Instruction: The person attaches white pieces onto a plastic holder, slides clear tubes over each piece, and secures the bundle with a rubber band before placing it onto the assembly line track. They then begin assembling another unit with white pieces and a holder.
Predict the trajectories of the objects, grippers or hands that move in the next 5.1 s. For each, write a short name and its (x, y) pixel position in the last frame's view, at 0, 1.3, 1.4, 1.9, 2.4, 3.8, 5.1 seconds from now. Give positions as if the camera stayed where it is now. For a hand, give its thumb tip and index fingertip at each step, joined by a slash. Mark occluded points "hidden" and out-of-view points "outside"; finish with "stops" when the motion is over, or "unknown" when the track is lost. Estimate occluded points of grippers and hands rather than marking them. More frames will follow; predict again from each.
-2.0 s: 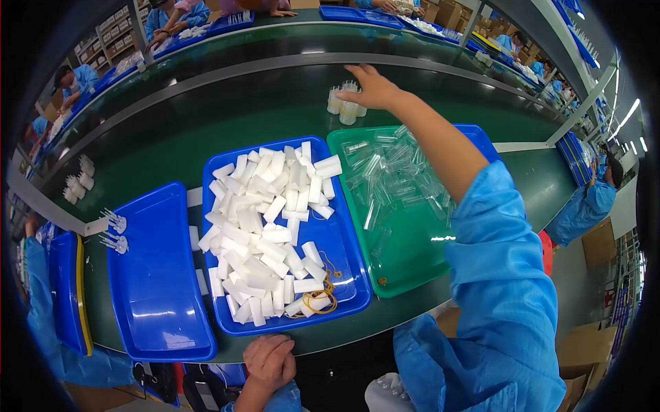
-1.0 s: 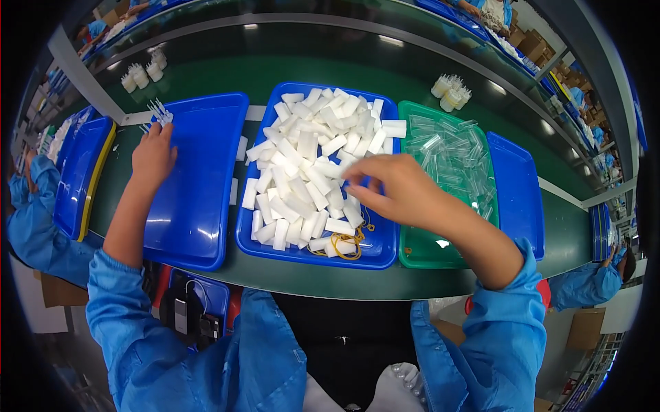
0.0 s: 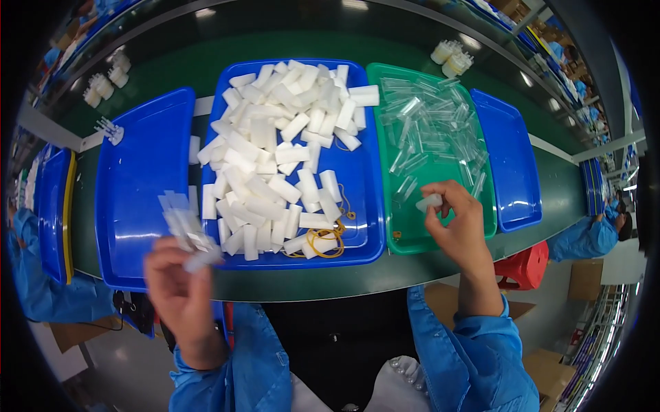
white pronged plastic holder: (196, 245) (352, 271) (352, 269) (346, 269) (322, 281) (301, 274) (320, 274)
white plastic piece: (429, 202) (370, 238) (366, 247) (358, 257) (344, 265) (319, 254) (318, 263)
white plastic piece: hidden hidden hidden hidden hidden (359, 182) (351, 204)
left hand: (206, 267)/(189, 256) (332, 285)/(329, 270) (334, 281)/(331, 265) (332, 281)/(330, 263) (317, 291)/(313, 279) (301, 286)/(291, 270) (302, 289)/(300, 279)
right hand: (432, 209)/(426, 190) (384, 230)/(383, 214) (382, 239)/(377, 223) (373, 249)/(367, 233) (364, 272)/(356, 236) (354, 186)/(353, 172) (352, 206)/(337, 184)

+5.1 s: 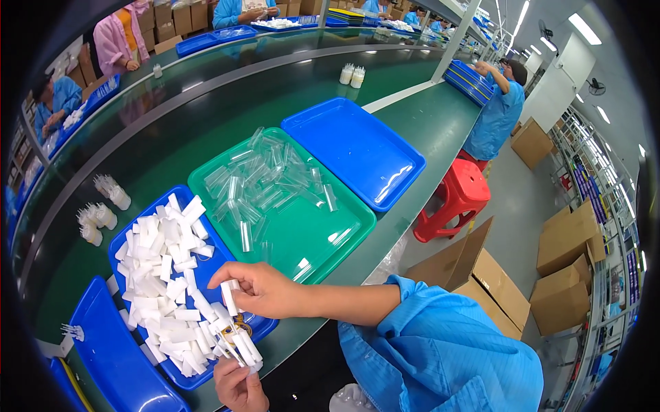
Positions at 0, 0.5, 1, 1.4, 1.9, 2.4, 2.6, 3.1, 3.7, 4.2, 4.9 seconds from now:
white pronged plastic holder: (243, 357) (265, 349) (263, 347) (263, 350) (271, 354) (260, 360) (255, 364) (252, 366) (255, 358) stops
white plastic piece: (249, 348) (267, 337) (266, 335) (269, 339) (282, 340) (273, 349) (267, 349) (259, 349) hidden hidden hidden
white plastic piece: (231, 297) (240, 293) (239, 305) (249, 315) (263, 338) (255, 354) (256, 348) (248, 350) (256, 344) (263, 345) (269, 347)
white plastic piece: hidden hidden hidden hidden hidden hidden hidden hidden (234, 290) (242, 310) (246, 341)
left hand: (253, 372)/(244, 367) (267, 363)/(269, 360) (270, 360)/(267, 355) (269, 360)/(266, 356) (276, 364)/(276, 359) (263, 369)/(250, 359) (261, 374)/(247, 364) (258, 378)/(242, 368) (261, 369)/(254, 362) (268, 369)/(262, 362) (268, 370)/(264, 362)
right hand: (232, 298)/(212, 290) (240, 291)/(220, 279) (240, 301)/(217, 288) (253, 305)/(230, 301) (269, 325)/(252, 324) (262, 342)/(250, 340) (238, 321)/(219, 322) (221, 298)/(216, 298) (242, 288)/(234, 283) (266, 301)/(247, 307) (264, 333)/(254, 330)

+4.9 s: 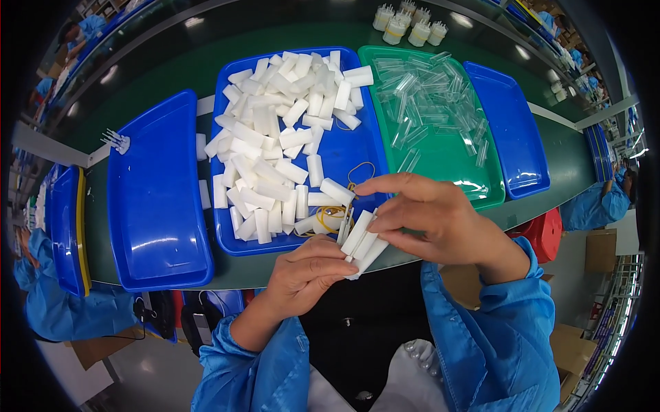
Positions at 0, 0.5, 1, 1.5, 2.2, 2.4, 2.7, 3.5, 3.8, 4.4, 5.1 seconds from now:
white pronged plastic holder: (351, 260) (349, 264) (339, 257) (324, 265) (331, 262) (333, 258) (336, 254) (346, 262) (347, 263) (340, 268) (345, 264)
white plastic piece: (371, 253) (371, 255) (361, 255) (349, 254) hidden hidden hidden hidden hidden hidden hidden
white plastic piece: (360, 235) (362, 240) (351, 245) (337, 247) (347, 246) (349, 245) (351, 243) (366, 253) (368, 255) (365, 259) hidden
white plastic piece: (315, 170) (315, 170) (315, 170) (315, 174) (341, 173) (348, 174) (354, 188) (352, 233) (356, 238) (355, 244) (356, 254)
left hand: (348, 278)/(356, 267) (343, 273)/(348, 264) (335, 264)/(332, 246) (320, 279)/(318, 260) (327, 275)/(327, 263) (327, 272)/(331, 260) (331, 268)/(340, 257) (340, 275)/(352, 263) (342, 278)/(353, 267) (333, 274)/(335, 264) (339, 270)/(338, 256)
right hand: (385, 237)/(382, 228) (379, 243)/(374, 224) (369, 244)/(365, 233) (337, 181)/(323, 177) (352, 179)/(349, 168) (361, 180)/(358, 170) (377, 190)/(365, 185) (376, 234)/(370, 223) (379, 243)/(374, 237) (376, 253)/(374, 240) (359, 259)/(355, 245)

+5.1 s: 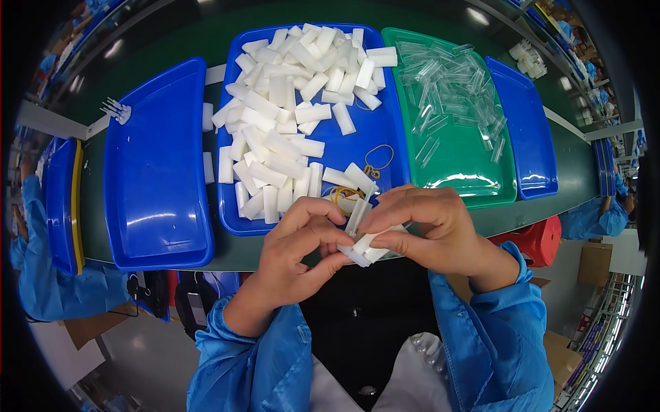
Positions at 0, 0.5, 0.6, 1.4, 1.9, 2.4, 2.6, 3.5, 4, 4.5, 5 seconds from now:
white pronged plastic holder: (357, 251) (356, 262) (350, 259) (333, 248) (340, 247) (344, 247) (345, 248) (345, 249) (347, 247) (354, 238) (352, 233)
white plastic piece: (373, 242) (377, 250) (363, 237) (343, 225) (354, 227) (360, 230) (361, 231) (360, 234) (362, 229) (370, 222) (372, 223)
white plastic piece: (343, 118) (343, 118) (343, 118) (348, 135) (357, 139) (364, 145) (367, 140) hidden hidden (349, 127) (349, 127)
white plastic piece: (312, 113) (312, 113) (312, 113) (312, 113) (312, 113) (312, 113) (312, 113) (308, 113) (327, 125) (370, 156) (365, 190)
left hand: (349, 256)/(350, 242) (354, 272)/(352, 255) (346, 272)/(340, 255) (332, 254)/(324, 244) (336, 257)/(336, 247) (337, 259)/(342, 249) (339, 260)/(343, 250) (337, 262)/(343, 251) (339, 261)/(345, 250) (343, 254)/(359, 251) (341, 250)/(358, 246)
right hand: (374, 247)/(372, 232) (367, 259)/(363, 240) (365, 236)/(362, 206) (354, 149)/(354, 132) (366, 151)/(372, 135) (382, 154)/(381, 145) (379, 150)/(377, 139) (321, 118)/(312, 106) (340, 129)/(330, 121) (375, 163)/(354, 140) (371, 177)/(347, 164)

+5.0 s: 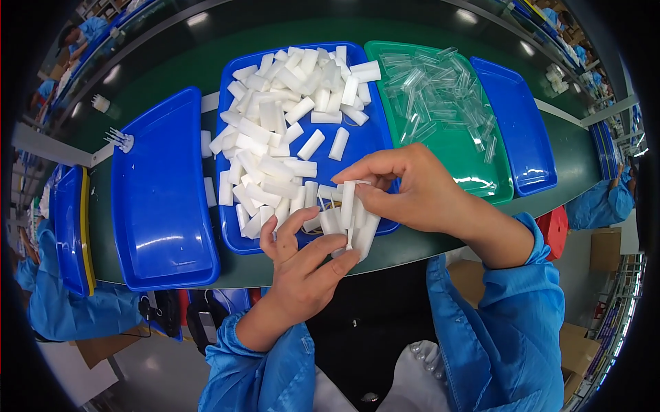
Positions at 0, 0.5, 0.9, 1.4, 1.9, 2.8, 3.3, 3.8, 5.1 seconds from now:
white pronged plastic holder: (349, 245) (351, 250) (344, 234) (350, 233) (356, 232) (363, 229) (371, 232) (356, 224) (358, 217)
white plastic piece: (353, 204) (366, 226) (369, 211) (365, 216) (368, 219) (372, 233) (379, 242) (357, 230) (366, 221)
clear plastic tube: hidden hidden (419, 158) (419, 158) (419, 158) (419, 158) (419, 158) hidden (404, 200)
left hand: (340, 263)/(355, 257) (345, 264)/(358, 261) (354, 260)/(340, 215) (359, 251)/(347, 211) (347, 249)/(345, 205) (370, 243)/(367, 221) (376, 250)/(385, 228) (365, 239)/(356, 220) (373, 232)/(368, 208)
right hand: (361, 191)/(337, 180) (366, 219)/(355, 209) (375, 201)/(367, 198) (376, 224)/(366, 198) (376, 265)/(380, 189) (392, 244)/(398, 227) (401, 260)/(402, 244) (426, 180)/(423, 170) (411, 208)/(410, 174)

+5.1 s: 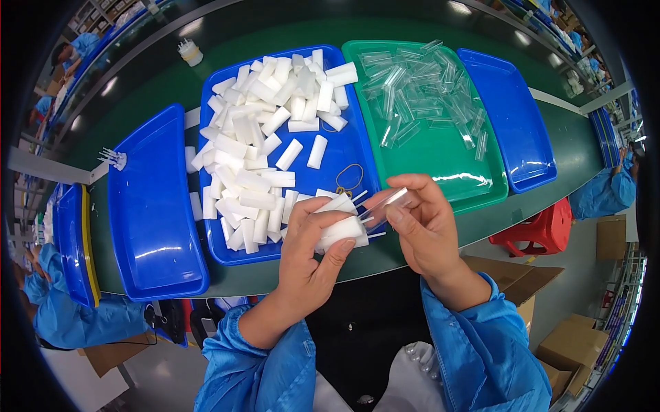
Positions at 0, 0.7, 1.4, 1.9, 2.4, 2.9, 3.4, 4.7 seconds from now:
white pronged plastic holder: (336, 227) (334, 225) (335, 222) (338, 222) (335, 219) (335, 231) (334, 237) (350, 233)
white plastic piece: (341, 232) (335, 229) (343, 228) (344, 228) (347, 228) (349, 241) (347, 249) hidden
clear plastic tube: (385, 206) (380, 211) (382, 215) (376, 215) (381, 218) (356, 238) (352, 249) (367, 249)
left hand: (352, 241)/(346, 217) (349, 234)/(342, 217) (346, 228)/(347, 218) (351, 230)/(348, 222) (352, 236)/(347, 221) (341, 261)/(326, 192) (343, 256)/(321, 202) (349, 246)/(358, 223)
right hand: (389, 215)/(388, 181) (385, 219)/(381, 196) (384, 223)/(385, 201) (381, 221)/(380, 200) (383, 225)/(385, 207) (364, 243)/(366, 224) (357, 262)/(360, 245) (368, 237)/(370, 227)

